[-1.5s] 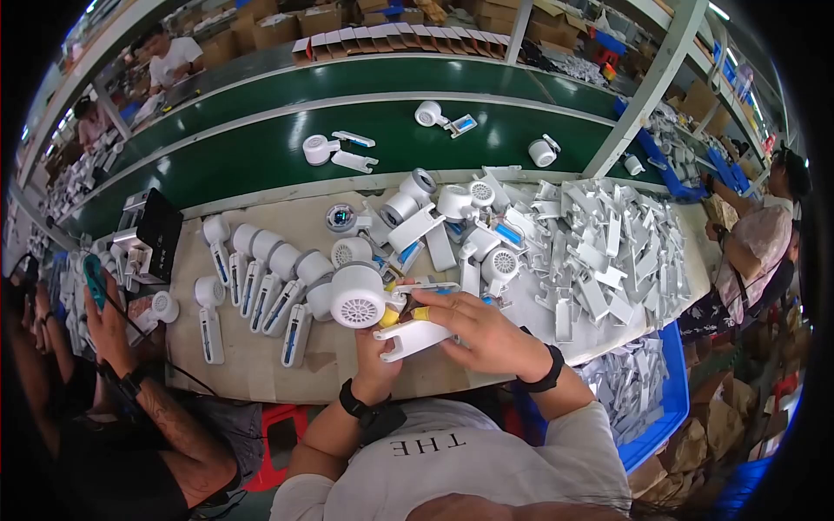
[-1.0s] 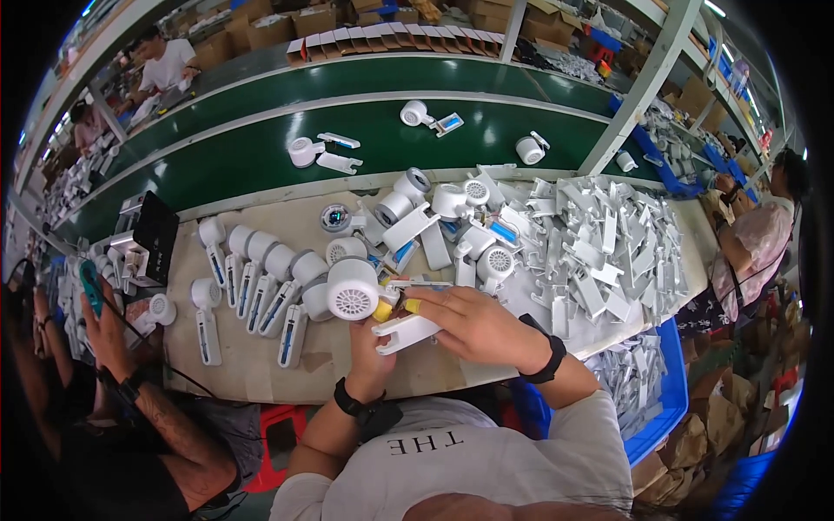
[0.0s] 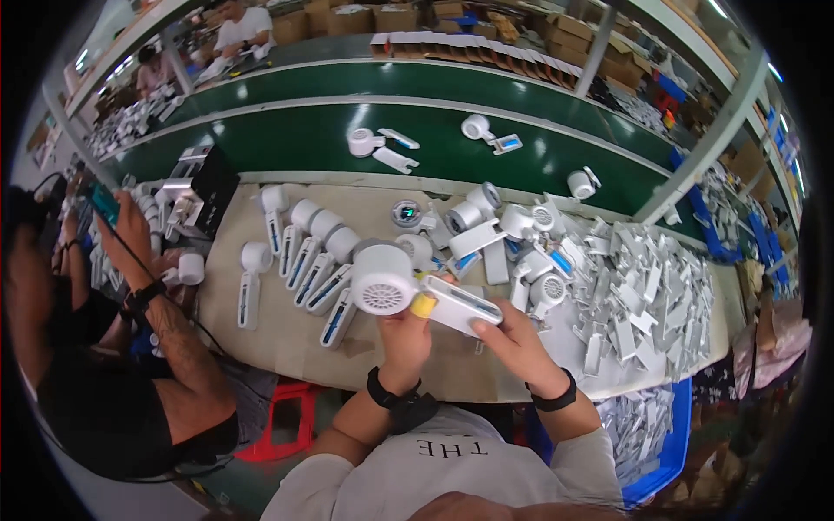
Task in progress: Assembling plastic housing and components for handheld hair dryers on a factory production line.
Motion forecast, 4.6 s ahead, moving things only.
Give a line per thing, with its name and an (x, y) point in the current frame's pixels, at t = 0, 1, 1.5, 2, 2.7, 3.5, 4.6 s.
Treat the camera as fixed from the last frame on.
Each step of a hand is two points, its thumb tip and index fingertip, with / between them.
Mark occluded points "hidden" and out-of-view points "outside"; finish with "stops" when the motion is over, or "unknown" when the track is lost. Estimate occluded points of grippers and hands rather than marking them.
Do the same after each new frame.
white handheld dryer body: (404, 287) (265, 274) (269, 301) stops
white plastic handle cover: (459, 309) (317, 326) (259, 330) stops
white handheld dryer body: (370, 141) (357, 144) (373, 158) (404, 272) (430, 351) (439, 333) (286, 224)
white plastic handle cover: (395, 160) (395, 160) (395, 160) (395, 160) (395, 160) (395, 160) (365, 161)
left hand: (417, 293)/(418, 272) (274, 303)/(260, 291) (329, 251)/(361, 249) (411, 285)/(438, 284) (457, 347)/(468, 361) (431, 339)/(435, 329) (312, 254)/(327, 240)
right hand: (474, 324)/(475, 319) (390, 155)/(395, 143) (411, 141)/(395, 128) (454, 378)/(418, 373) (478, 330)/(460, 294) (485, 336)/(472, 275) (367, 179)/(373, 159)

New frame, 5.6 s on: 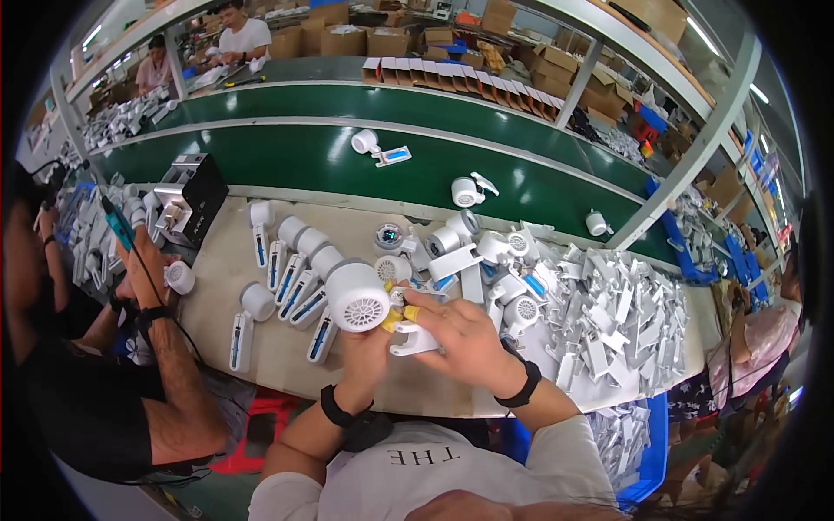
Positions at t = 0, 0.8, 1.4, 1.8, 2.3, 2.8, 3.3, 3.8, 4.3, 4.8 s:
white handheld dryer body: (369, 297) (390, 299) (394, 298) (387, 302) (381, 309) (375, 314) (371, 302) (237, 247) (234, 265) (234, 265)
white plastic handle cover: (414, 340) (447, 349) (447, 323) (430, 320) (425, 323) (420, 324) (431, 318) (228, 268) (224, 290) (224, 290)
white handheld dryer body: (374, 146) (374, 146) (374, 146) (374, 146) (374, 146) (374, 146) (374, 146) (374, 146) (300, 136) (247, 211)
left hand: (390, 314)/(387, 287) (416, 312)/(412, 286) (414, 311)/(412, 288) (407, 315)/(405, 295) (395, 320)/(396, 300) (401, 321)/(398, 300) (399, 310)/(397, 283) (245, 266)/(229, 252) (231, 278)/(209, 255) (324, 259)/(340, 248)
right hand: (421, 350)/(418, 310) (438, 361)/(445, 320) (450, 336)/(455, 296) (432, 335)/(431, 298) (433, 336)/(428, 299) (424, 335)/(419, 301) (444, 339)/(455, 334) (359, 238)/(368, 235) (330, 163)/(333, 151) (344, 292)/(348, 239)

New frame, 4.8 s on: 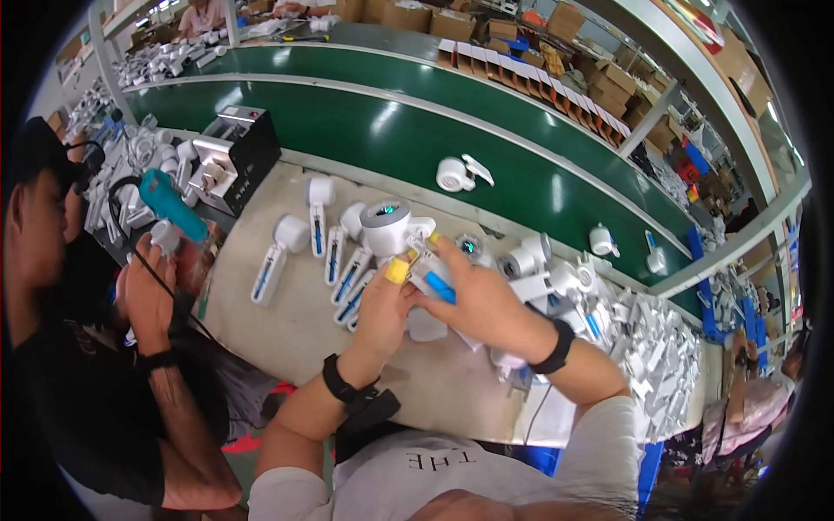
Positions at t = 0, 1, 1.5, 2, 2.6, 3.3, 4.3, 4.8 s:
white handheld dryer body: (401, 244) (517, 355) (521, 349) (503, 378) (476, 323) (474, 328) (311, 277) (303, 273)
white plastic handle cover: hidden hidden hidden hidden (628, 348) (493, 340) hidden hidden
white handheld dryer body: (457, 173) (457, 173) (457, 173) (457, 173) (457, 173) (457, 173) (457, 173) (365, 154)
left hand: (405, 266)/(421, 255) (499, 365)/(501, 358) (495, 374)/(493, 357) (490, 398)/(489, 391) (491, 347)/(499, 336) (489, 344)/(490, 321) (340, 312)/(331, 288) (297, 297)/(286, 283)
right hand: (422, 308)/(435, 249) (547, 386)/(568, 326) (548, 376)/(554, 328) (530, 395)/(531, 353) (629, 368)/(635, 347) (519, 374)/(537, 332) (477, 323)/(486, 309) (384, 160)/(386, 139)

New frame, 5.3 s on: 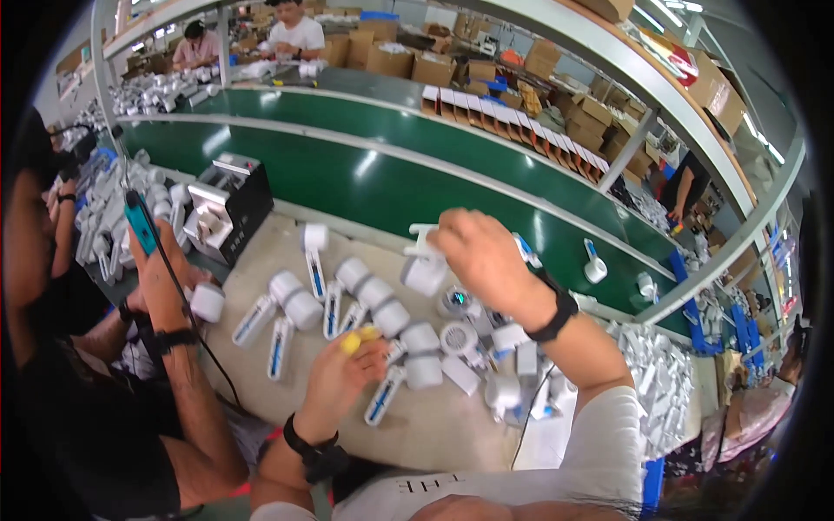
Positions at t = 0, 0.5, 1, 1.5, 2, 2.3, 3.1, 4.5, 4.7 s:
white handheld dryer body: (425, 264) (494, 394) (523, 416) (535, 402) (517, 421) (520, 426) (507, 378) (392, 359) (332, 318)
white plastic handle cover: hidden hidden hidden hidden hidden hidden (545, 415) (443, 394) (418, 391)
left hand: (347, 337)/(370, 336) (478, 390)/(494, 376) (516, 410)/(528, 410) (508, 418)/(507, 407) (498, 439)/(495, 419) (501, 438)/(498, 435) (508, 393)/(511, 376) (411, 373)/(417, 353) (340, 343)/(330, 323)
right hand: (450, 262)/(436, 240) (501, 467)/(493, 454) (532, 438)/(544, 384) (543, 411)/(563, 380) (537, 432)/(527, 399) (540, 437)/(543, 402) (543, 429)/(566, 396) (481, 424)/(489, 401) (507, 310)/(505, 291)

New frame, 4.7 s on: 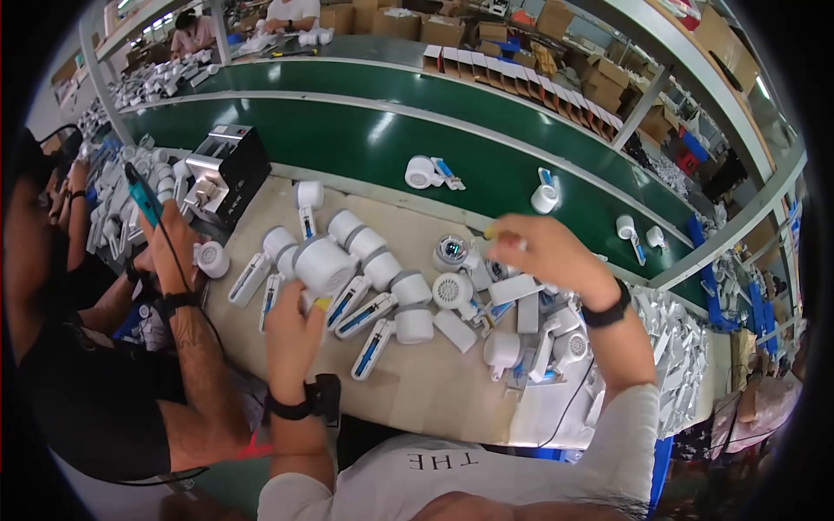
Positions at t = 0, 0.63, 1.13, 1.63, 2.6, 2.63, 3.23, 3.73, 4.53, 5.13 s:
white handheld dryer body: (321, 276) (310, 292) stops
white plastic handle cover: (403, 350) (333, 336) (291, 326) stops
white handheld dryer body: (425, 172) (417, 171) (445, 328) (505, 405) (553, 463) (555, 463) (569, 393) (557, 366) (543, 373) (528, 354)
left hand: (328, 301)/(318, 282) (306, 315)/(296, 295) (426, 319)/(466, 320) (491, 388)/(498, 367) (512, 378)/(529, 399) (517, 390)/(532, 413) (521, 364)/(532, 342) (525, 369)/(526, 360) (512, 394)/(508, 374) (511, 366)/(519, 358)
right hand: (502, 264)/(501, 243) (410, 180)/(413, 152) (477, 356)/(454, 361) (507, 416)/(501, 410) (560, 474)/(570, 475) (562, 473)/(574, 475) (555, 424)/(584, 376) (566, 386)/(579, 322) (548, 399)/(553, 332) (629, 417)/(642, 391)

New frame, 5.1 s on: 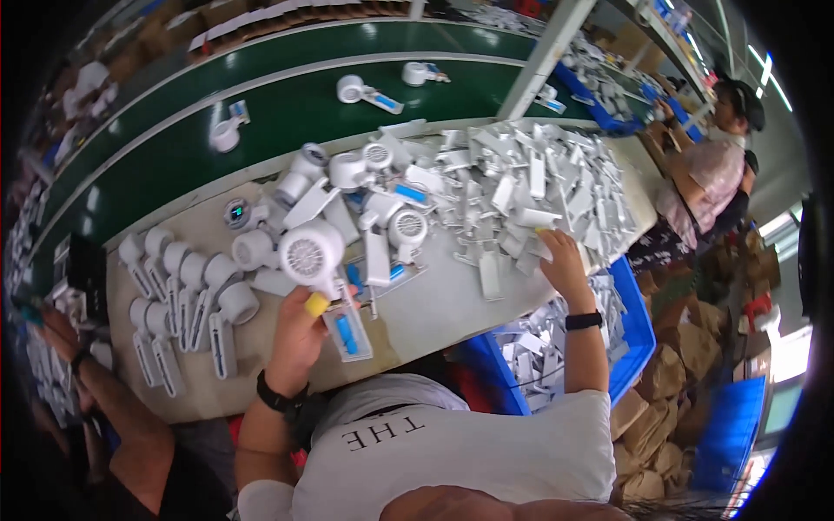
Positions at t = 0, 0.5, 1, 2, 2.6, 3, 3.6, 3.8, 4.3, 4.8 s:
white handheld dryer body: (321, 274) (319, 264) (288, 285) (231, 324) (134, 316) (130, 325) (130, 325) (130, 325) hidden hidden
white plastic handle cover: (538, 247) (410, 276) (331, 289) (315, 326) (175, 350) (132, 355) (132, 355) (132, 355) hidden hidden
white handheld dryer body: (228, 130) (228, 130) (228, 130) (228, 130) (183, 153) (175, 154) (287, 238) (388, 272) (441, 324) (429, 319)
left hand: (316, 295)/(334, 279) (334, 280)/(332, 264) (310, 295)/(310, 270) (269, 339)/(259, 299) (130, 328)/(124, 326) (169, 288)/(156, 270) (264, 242)/(272, 217) (346, 259)/(358, 244) (397, 307)/(395, 294) (394, 343)/(387, 319)
right hand: (544, 262)/(541, 229) (413, 293)/(411, 249) (340, 302)/(323, 265) (327, 367)/(347, 331) (192, 166)/(175, 163) (188, 168)/(178, 144) (327, 173)/(302, 138) (434, 235)/(396, 197) (450, 307)/(444, 239) (423, 334)/(402, 259)

